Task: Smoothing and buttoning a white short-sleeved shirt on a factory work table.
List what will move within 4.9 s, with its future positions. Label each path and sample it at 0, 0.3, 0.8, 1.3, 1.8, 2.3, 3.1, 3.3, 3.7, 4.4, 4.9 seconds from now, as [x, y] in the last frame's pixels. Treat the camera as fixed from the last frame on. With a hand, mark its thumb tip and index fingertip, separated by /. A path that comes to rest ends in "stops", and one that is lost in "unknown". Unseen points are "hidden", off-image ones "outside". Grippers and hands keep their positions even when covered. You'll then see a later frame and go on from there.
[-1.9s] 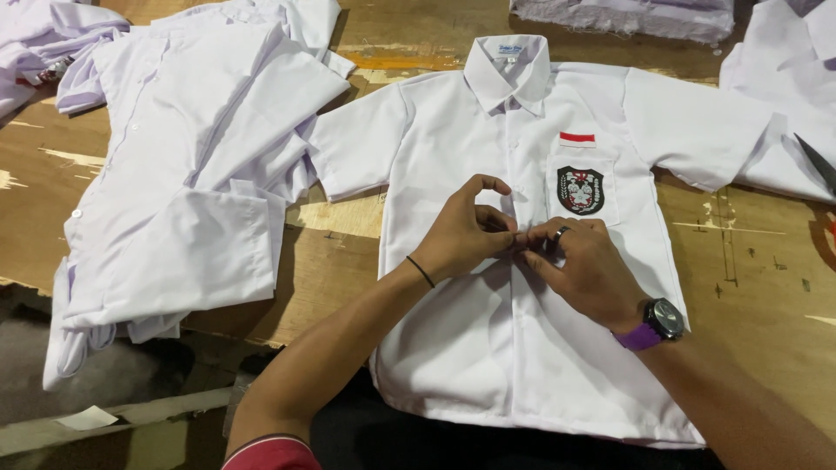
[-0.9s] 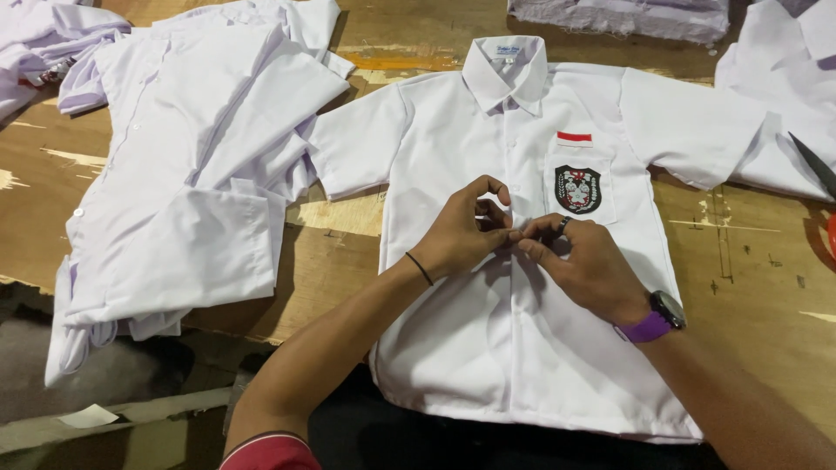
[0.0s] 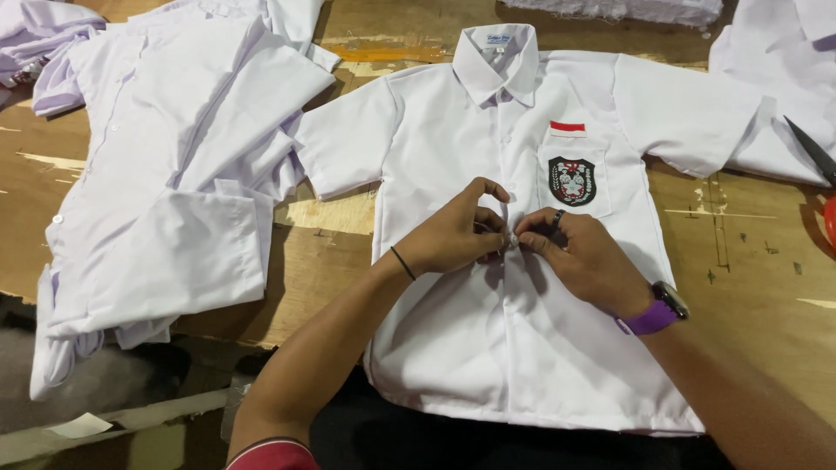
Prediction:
left hand: [502, 243]/[509, 206] [509, 239]/[511, 197] [499, 245]/[506, 196] [493, 260]/[510, 196] [498, 257]/[515, 198] stops
right hand: [520, 230]/[514, 235] [519, 234]/[516, 233] [525, 248]/[513, 232] stops

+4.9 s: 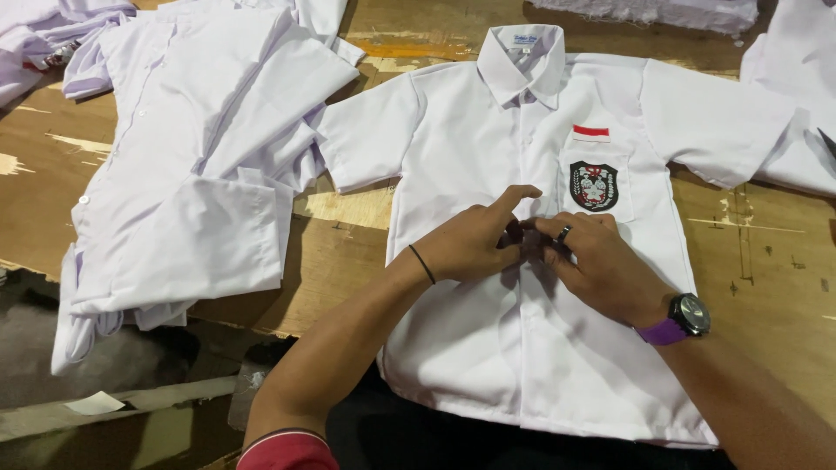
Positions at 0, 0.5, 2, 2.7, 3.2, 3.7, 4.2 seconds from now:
white short-sleeved shirt with pocket badge: [526, 230] [532, 227] [533, 228] [538, 239] stops
left hand: [515, 252]/[536, 201] [531, 426]/[572, 368] [549, 445]/[557, 401] [489, 342]/[512, 324] [537, 350]/[534, 323] [547, 329]/[545, 315] [542, 323]/[539, 317]
right hand: [545, 251]/[527, 226] [534, 244]/[531, 213] [510, 124]/[525, 110] [518, 346]/[540, 313] [566, 336]/[570, 340] [562, 323]/[569, 346] [556, 313]/[562, 334]

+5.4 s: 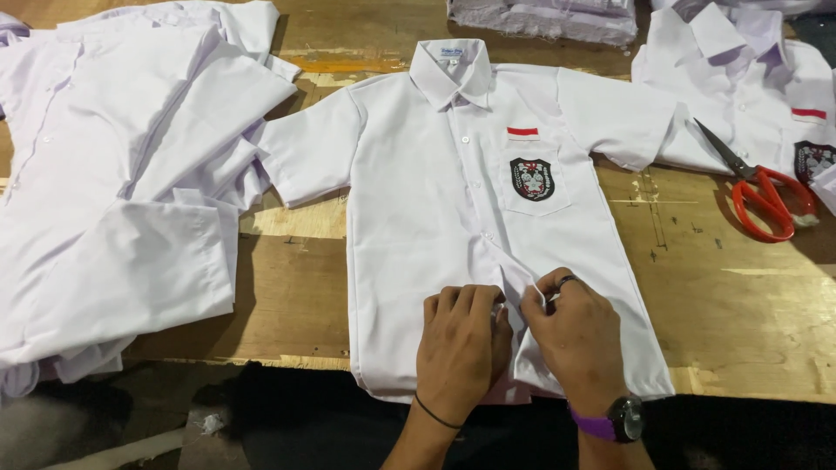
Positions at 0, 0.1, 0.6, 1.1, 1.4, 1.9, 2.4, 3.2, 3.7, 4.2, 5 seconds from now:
right hand: [529, 292]/[538, 300] [526, 292]/[536, 298] [514, 306]/[506, 299] [518, 306]/[510, 294] [514, 306]/[506, 295] [519, 305]/[518, 309] [520, 297]/[526, 308] [514, 305]/[521, 313] [518, 298]/[516, 306] [520, 292]/[518, 308] [517, 300]/[524, 320]

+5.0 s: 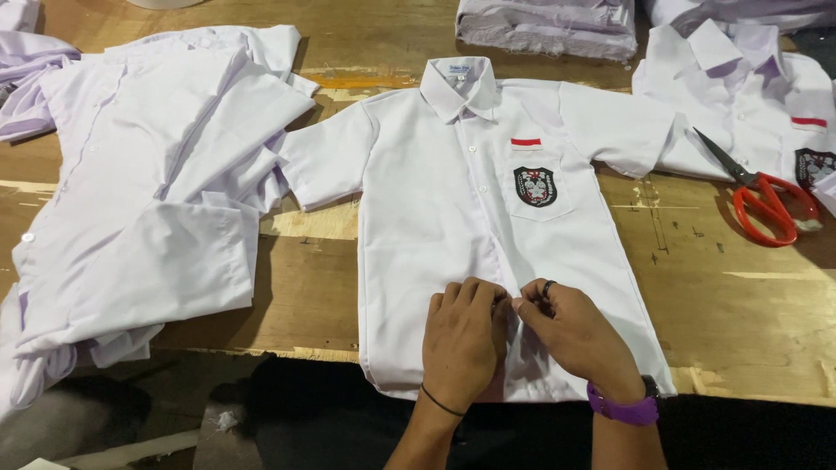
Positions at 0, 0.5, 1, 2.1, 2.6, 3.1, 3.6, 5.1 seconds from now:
right hand: [517, 298]/[523, 317] [520, 305]/[533, 318] [522, 300]/[530, 306] [515, 304]/[506, 302] [514, 303]/[506, 296] [517, 310]/[506, 297] [509, 309]/[506, 297] [519, 297]/[515, 298]

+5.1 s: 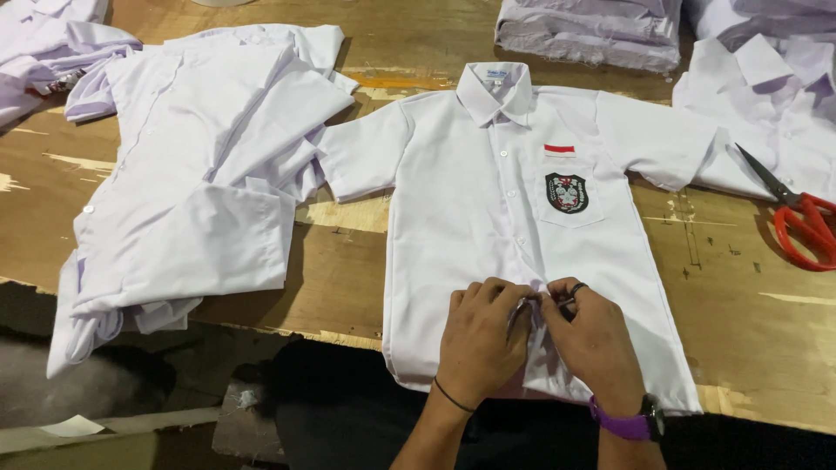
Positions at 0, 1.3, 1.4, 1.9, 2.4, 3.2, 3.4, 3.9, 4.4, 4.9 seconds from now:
right hand: [544, 299]/[540, 301] [542, 300]/[544, 318] [542, 301]/[544, 318] [552, 302]/[538, 311] [550, 298]/[537, 306] [537, 304]/[544, 318] [540, 306]/[541, 315] [552, 304]/[540, 307] [548, 304]/[535, 308] [544, 310]/[541, 313]

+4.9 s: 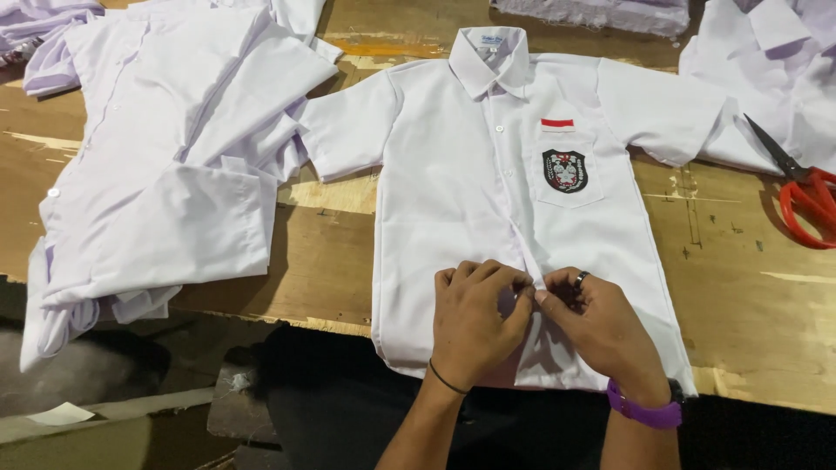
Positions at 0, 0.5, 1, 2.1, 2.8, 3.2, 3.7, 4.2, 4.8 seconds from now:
left hand: [528, 294]/[527, 290] [529, 294]/[526, 289] [526, 294]/[521, 292] [526, 297]/[518, 292] [519, 288]/[524, 285] [507, 289]/[518, 280] [504, 296]/[513, 281] [506, 293]/[512, 285] [510, 286]/[503, 273]

